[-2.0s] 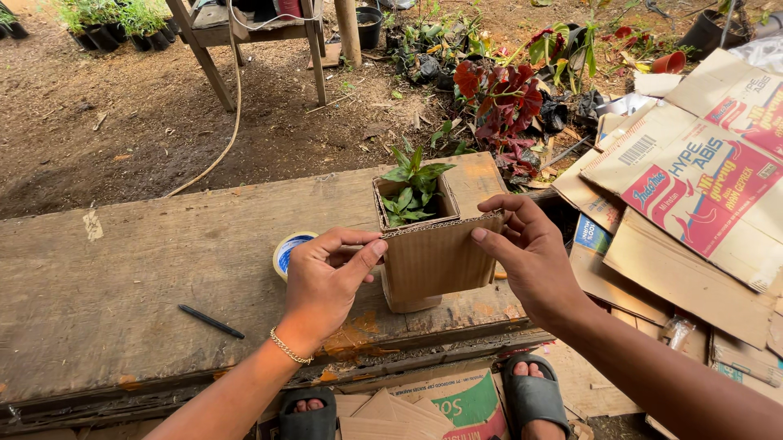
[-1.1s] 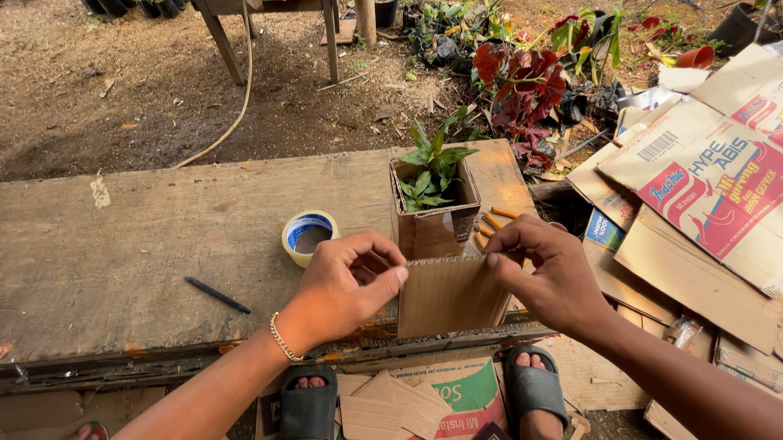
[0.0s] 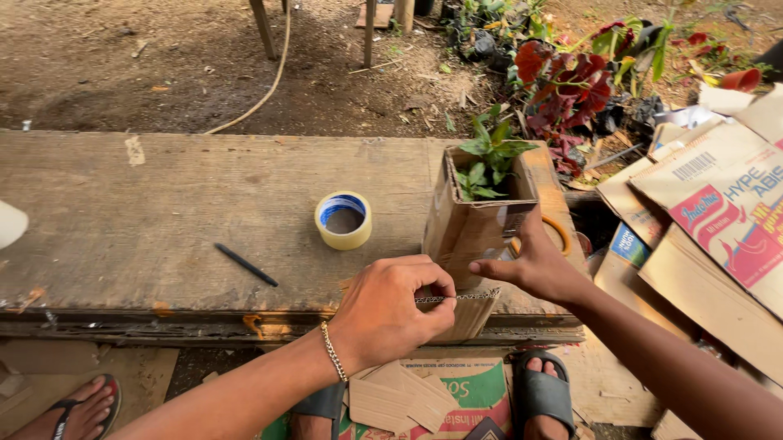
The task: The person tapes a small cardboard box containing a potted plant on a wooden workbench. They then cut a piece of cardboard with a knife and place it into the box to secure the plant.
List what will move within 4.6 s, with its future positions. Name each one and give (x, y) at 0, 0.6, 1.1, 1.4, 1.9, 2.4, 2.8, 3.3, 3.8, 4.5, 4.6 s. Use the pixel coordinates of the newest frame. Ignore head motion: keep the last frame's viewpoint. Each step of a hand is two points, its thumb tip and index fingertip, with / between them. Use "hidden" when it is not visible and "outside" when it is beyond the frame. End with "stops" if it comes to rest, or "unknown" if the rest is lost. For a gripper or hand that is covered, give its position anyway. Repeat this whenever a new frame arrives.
flat brown cardboard piece: (460, 314) (413, 295) (425, 290) (431, 288) (438, 317) (348, 438) (265, 420) (263, 338) (395, 308) (503, 249) (506, 248)
tall cardboard box with green plant: (477, 220) (444, 168) (438, 166) (443, 151) stops
orange-handled scissors: (551, 232) (551, 232) (551, 232) (551, 232) (524, 227) (324, 266) (208, 258) (197, 258) outside hidden hidden
left hand: (447, 306)/(443, 299) (407, 280)/(404, 273) (415, 277)/(413, 270) (423, 274)/(419, 268) (433, 300)/(432, 291) (390, 438)/(394, 426) (297, 386)/(304, 378) (264, 303)/(264, 300) (400, 273)/(396, 270) (499, 234)/(495, 230) (506, 228)/(501, 225)
right hand: (474, 269)/(505, 200) (436, 198)/(470, 153) (439, 200)/(462, 146) (474, 202)/(487, 167) (530, 239)/(549, 234) (393, 273)/(383, 233) (273, 259)/(265, 240) (259, 258)/(248, 243) (456, 259)/(450, 241) (561, 325)/(541, 293) (566, 326)/(546, 296)

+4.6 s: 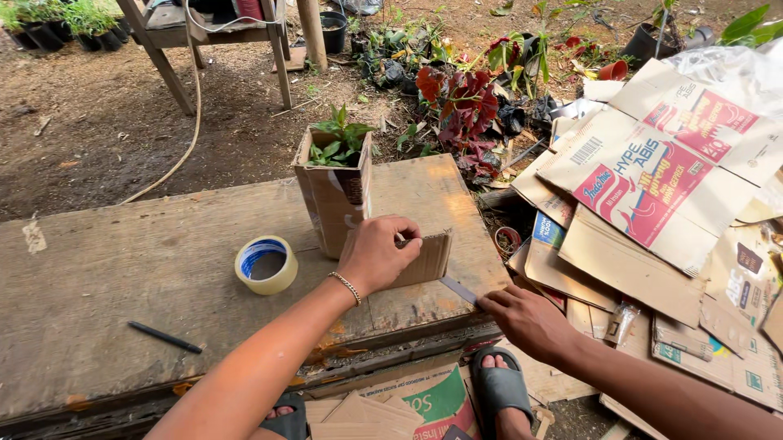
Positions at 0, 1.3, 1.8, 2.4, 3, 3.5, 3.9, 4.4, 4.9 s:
flat brown cardboard piece: (423, 259) (355, 212) (357, 211) (362, 207) (366, 204) (385, 223) (399, 234) (333, 264) (361, 272)
left hand: (418, 242)/(415, 239) (307, 195)/(282, 158) (313, 191)/(301, 163) (315, 200)/(305, 166) (323, 196)/(304, 156) (365, 202)/(357, 187) (382, 214)/(373, 207) (314, 239)/(305, 236) (345, 250)/(335, 249)
right hand: (500, 319)/(479, 294) (385, 220)/(389, 207) (387, 217)/(392, 208) (391, 211)/(399, 203) (395, 210)/(399, 201) (405, 225)/(403, 215) (417, 235)/(419, 231) (456, 326)/(461, 295) (487, 292)/(477, 282)

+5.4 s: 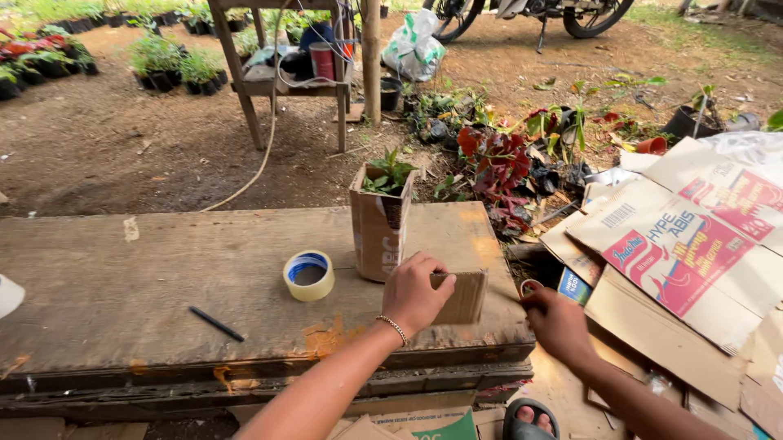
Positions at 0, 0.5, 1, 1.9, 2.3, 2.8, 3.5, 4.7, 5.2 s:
flat brown cardboard piece: (455, 298) (471, 287) (464, 290) (469, 289) (467, 290) (465, 291) (455, 294) (461, 295) (468, 300)
thin metal knife blade: (488, 295) (494, 262) (490, 276) (486, 254) (483, 248) (484, 247) (470, 260) (478, 260) (471, 256)
left hand: (451, 278)/(443, 278) (467, 273)/(461, 270) (453, 275)/(449, 266) (459, 278)/(452, 274) (461, 280)/(452, 279) (461, 277)/(454, 276) (446, 279)/(441, 272) (444, 287)/(448, 281) (444, 287)/(449, 283)
right hand: (531, 309)/(524, 300) (500, 285)/(488, 291) (483, 302)/(471, 316) (489, 288)/(500, 297) (484, 281)/(497, 292) (484, 283)/(496, 293) (469, 290)/(483, 309) (470, 292)/(479, 307) (487, 285)/(509, 303)

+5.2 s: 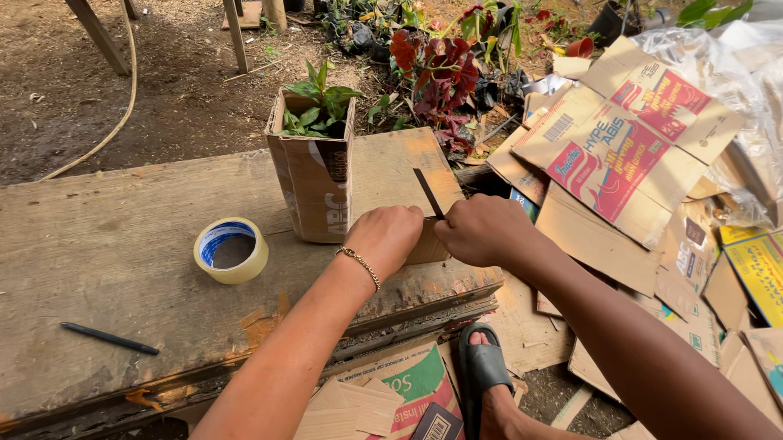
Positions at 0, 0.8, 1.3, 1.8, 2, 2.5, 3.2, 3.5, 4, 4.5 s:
flat brown cardboard piece: (426, 242) (420, 238) (414, 237) (417, 237) (419, 236) stops
thin metal knife blade: (429, 196) (434, 187) (429, 194) (430, 197) (431, 210) (431, 213) (427, 185) (428, 197) (429, 227) (435, 222)
left hand: (397, 231)/(402, 226) (403, 232)/(402, 223) (395, 232)/(397, 223) (402, 233)/(395, 226) (401, 233)/(394, 229) (400, 227)/(398, 219) (416, 212)/(416, 205) stops
right hand: (447, 224)/(470, 240) (433, 220)/(447, 240) (428, 218)/(440, 235) (429, 224)/(440, 247) (432, 239)/(444, 265) (433, 240)/(443, 266) (427, 217)/(436, 237) (426, 226)/(436, 246) (427, 253)/(436, 273) (440, 245)/(460, 280)

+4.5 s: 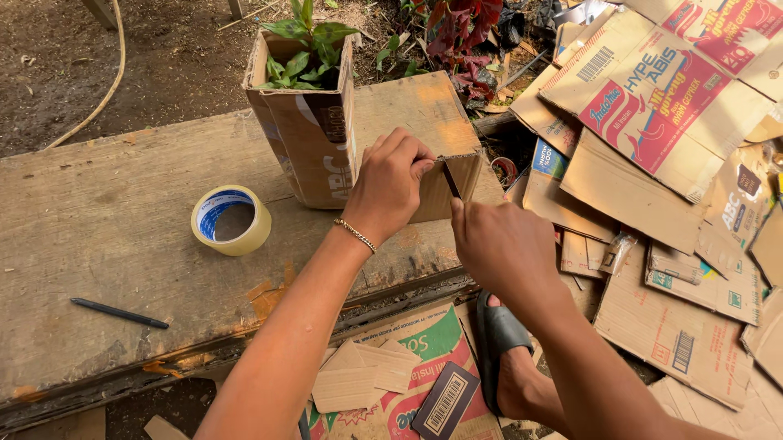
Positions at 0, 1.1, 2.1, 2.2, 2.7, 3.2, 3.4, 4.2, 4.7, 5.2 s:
flat brown cardboard piece: (433, 189) (435, 188) (432, 183) (437, 182) (436, 187) (444, 180) stops
thin metal knife blade: (450, 180) (443, 187) (446, 198) (450, 203) (443, 181) (442, 182) (444, 191) (446, 189) (442, 198) (442, 201)
left hand: (429, 163)/(426, 163) (437, 163)/(427, 163) (427, 158)/(436, 153) (430, 159)/(440, 152) (433, 165)/(443, 163) (451, 169)/(441, 162) (451, 164)/(439, 158) (447, 163)/(439, 157) (449, 168)/(438, 154) (449, 169)/(436, 153)
right hand: (455, 206)/(478, 243) (443, 213)/(455, 232) (455, 226)/(471, 252) (451, 226)/(466, 248) (443, 192)/(467, 219) (440, 190)/(456, 209) (441, 204)/(457, 225) (452, 211)/(470, 241) (440, 209)/(456, 237) (437, 193)/(452, 218)

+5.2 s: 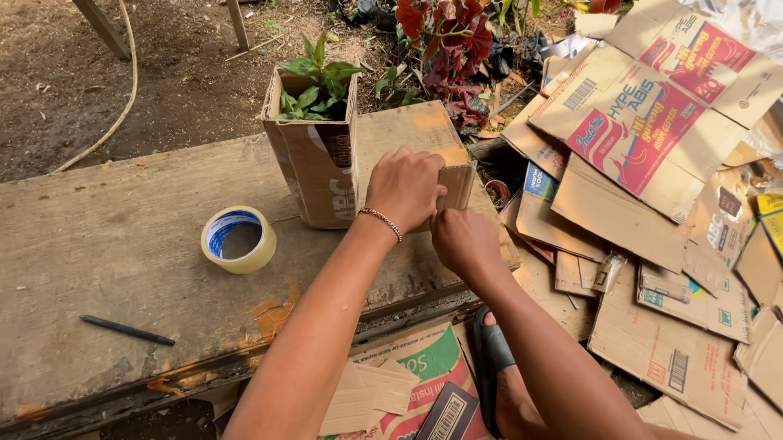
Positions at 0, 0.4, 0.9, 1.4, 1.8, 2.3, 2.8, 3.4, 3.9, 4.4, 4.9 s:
flat brown cardboard piece: (438, 198) (438, 196) (441, 192) (436, 198) (432, 194) (431, 192) (442, 173) (425, 218) (462, 197) (446, 143) (472, 128)
tall cardboard box with green plant: (314, 148) (314, 148) (314, 148) (314, 148) (314, 148) (314, 148) (314, 148) (314, 148) (314, 148) (314, 148) (340, 158)
thin metal knife blade: (438, 221) (438, 223) (433, 216) (434, 223) (437, 239) (435, 240) (505, 225) (503, 199) (554, 101) (548, 99) (535, 106)
narrow cardboard strip: hidden hidden hidden (454, 192) (451, 191) (452, 192) hidden hidden hidden (411, 208) (411, 208)
left hand: (445, 191)/(433, 177) (443, 188)/(428, 173) (440, 200)/(428, 169) (442, 200)/(423, 170) (439, 199)/(425, 168) (438, 200)/(424, 169) (440, 172)/(421, 166) (395, 195)/(392, 178) (437, 173)/(422, 142) (354, 167)/(227, 79) (363, 171)/(270, 81)
right hand: (434, 214)/(448, 238) (437, 241)/(452, 266) (430, 219)/(447, 243) (434, 232)/(453, 256) (439, 252)/(460, 275) (437, 257)/(459, 277) (518, 246)/(544, 264) (496, 218)/(512, 232) (529, 127)/(504, 158) (513, 110)/(494, 134) (509, 112)/(494, 135)

